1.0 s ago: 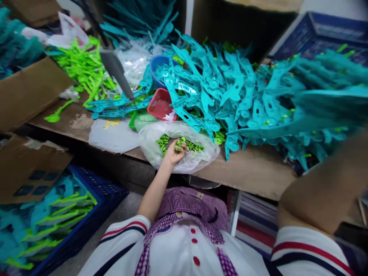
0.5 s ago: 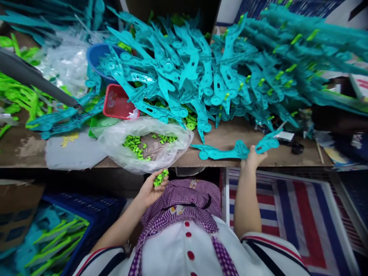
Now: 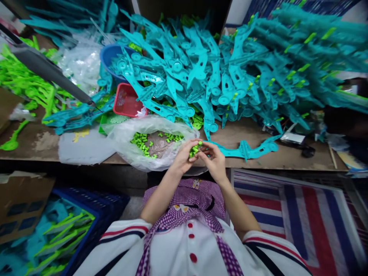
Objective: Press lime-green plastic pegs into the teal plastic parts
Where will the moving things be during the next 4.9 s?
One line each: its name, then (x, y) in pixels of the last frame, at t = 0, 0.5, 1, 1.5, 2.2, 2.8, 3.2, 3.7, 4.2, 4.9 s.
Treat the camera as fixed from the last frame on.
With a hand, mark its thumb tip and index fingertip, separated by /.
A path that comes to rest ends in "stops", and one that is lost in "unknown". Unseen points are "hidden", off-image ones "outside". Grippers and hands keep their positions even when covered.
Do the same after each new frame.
handful of lime-green pegs: (195, 150) (203, 150) (197, 147) (197, 148) (197, 147) (187, 158) (189, 165) (238, 142) (229, 145) (230, 147)
left hand: (198, 143)/(198, 142) (208, 143)/(208, 142) (200, 148)/(203, 143) (199, 148)/(202, 144) (199, 148)/(202, 145) (192, 151)/(192, 150) (192, 153)/(193, 158) (244, 143)/(245, 143) (233, 147)/(234, 148) (233, 148)/(235, 149)
right hand: (204, 151)/(205, 144) (208, 142)/(212, 144) (215, 143)/(214, 145) (214, 145)/(213, 147) (211, 146)/(208, 147) (207, 149)/(205, 143) (196, 161)/(192, 160) (280, 147)/(281, 148) (278, 144)/(278, 148) (274, 140)/(271, 141)

